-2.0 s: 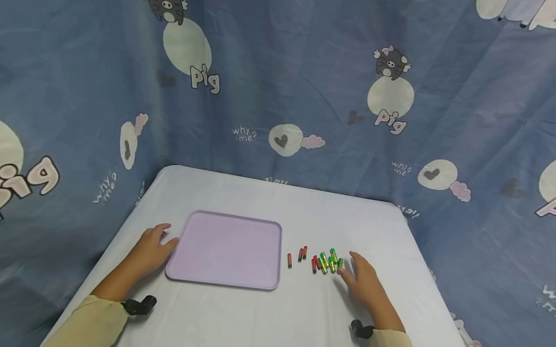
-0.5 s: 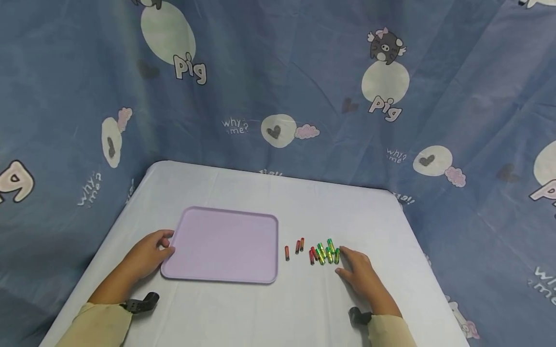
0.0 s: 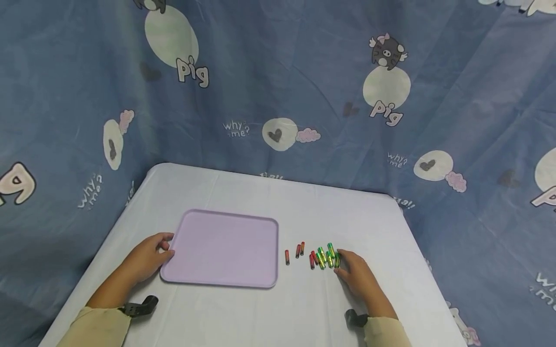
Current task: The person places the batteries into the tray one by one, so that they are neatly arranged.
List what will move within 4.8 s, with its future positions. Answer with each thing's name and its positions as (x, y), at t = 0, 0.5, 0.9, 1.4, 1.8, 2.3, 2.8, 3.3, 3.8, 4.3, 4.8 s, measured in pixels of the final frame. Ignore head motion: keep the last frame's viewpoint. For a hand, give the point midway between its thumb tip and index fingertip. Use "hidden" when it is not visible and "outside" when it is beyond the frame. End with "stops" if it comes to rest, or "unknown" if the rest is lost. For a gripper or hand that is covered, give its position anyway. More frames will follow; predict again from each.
green and gold battery: (337, 260) (338, 260) (337, 259) (330, 254) (319, 252) (308, 250) (295, 248) (279, 244) (253, 238) (231, 235) (213, 238)
right hand: (328, 259) (329, 258) (328, 258) (320, 253) (310, 250) (299, 249) (286, 248) (270, 243) (245, 238) (223, 235) (206, 236)

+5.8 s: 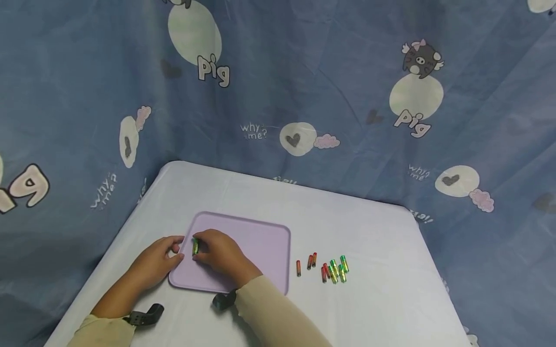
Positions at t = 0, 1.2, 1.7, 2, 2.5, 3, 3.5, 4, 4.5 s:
right hand: (188, 246) (176, 247) (184, 243) (197, 241) (230, 246) (282, 240) (321, 253) (327, 263) (336, 266)

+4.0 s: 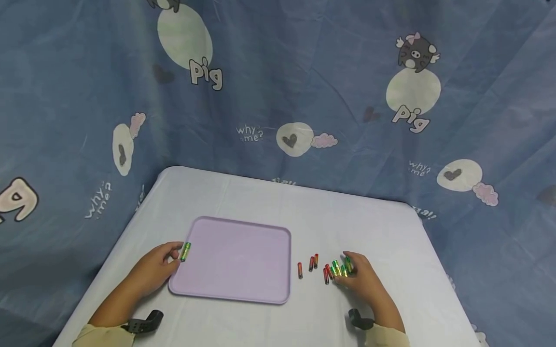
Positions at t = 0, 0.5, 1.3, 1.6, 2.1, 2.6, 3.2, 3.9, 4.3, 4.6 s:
green and gold battery: (348, 264) (349, 267) (350, 268) (349, 268) (350, 266) (343, 257) (323, 251) (295, 248) (282, 247) (273, 249)
right hand: (330, 264) (339, 267) (340, 267) (339, 267) (341, 266) (333, 256) (314, 250) (287, 247) (273, 246) (266, 248)

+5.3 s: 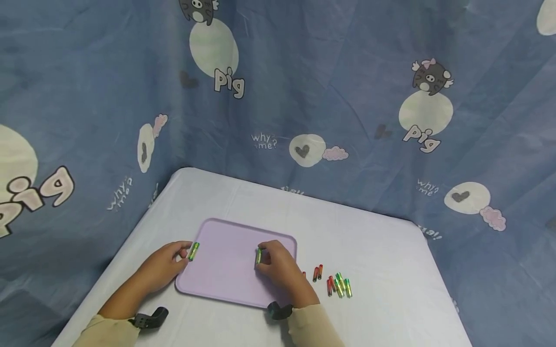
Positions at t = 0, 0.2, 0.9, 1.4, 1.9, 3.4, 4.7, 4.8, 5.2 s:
green and gold battery: (258, 256) (251, 258) (230, 254) (218, 254) (211, 250) (198, 251) stops
right hand: (250, 255) (243, 256) (222, 254) (211, 254) (203, 250) (191, 252) (203, 250) (209, 250) (238, 253)

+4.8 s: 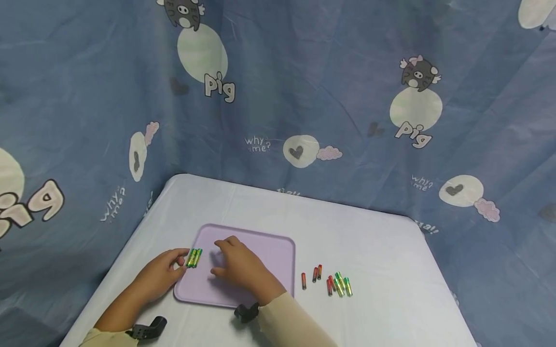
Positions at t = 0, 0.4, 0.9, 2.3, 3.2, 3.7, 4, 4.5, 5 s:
green and gold battery: (348, 286) (348, 286) (348, 286) (348, 286) (349, 287) (349, 287) (348, 285) (341, 276) (328, 266)
right hand: (206, 256) (236, 258) (273, 258) (326, 277) (338, 287) (339, 286) (338, 284) (330, 274) (317, 264)

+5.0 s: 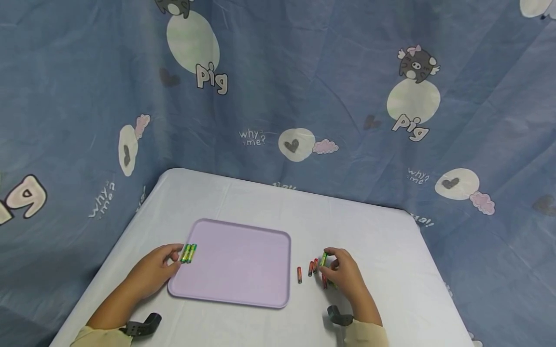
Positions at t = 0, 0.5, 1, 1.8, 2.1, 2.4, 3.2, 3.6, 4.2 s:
green and gold battery: (323, 260) (304, 250) (285, 245) (257, 245) (248, 245) (239, 247) (222, 248) (212, 249) (201, 249)
right hand: (313, 258) (294, 249) (276, 244) (247, 244) (239, 245) (232, 247) (214, 250) (204, 251) (192, 249)

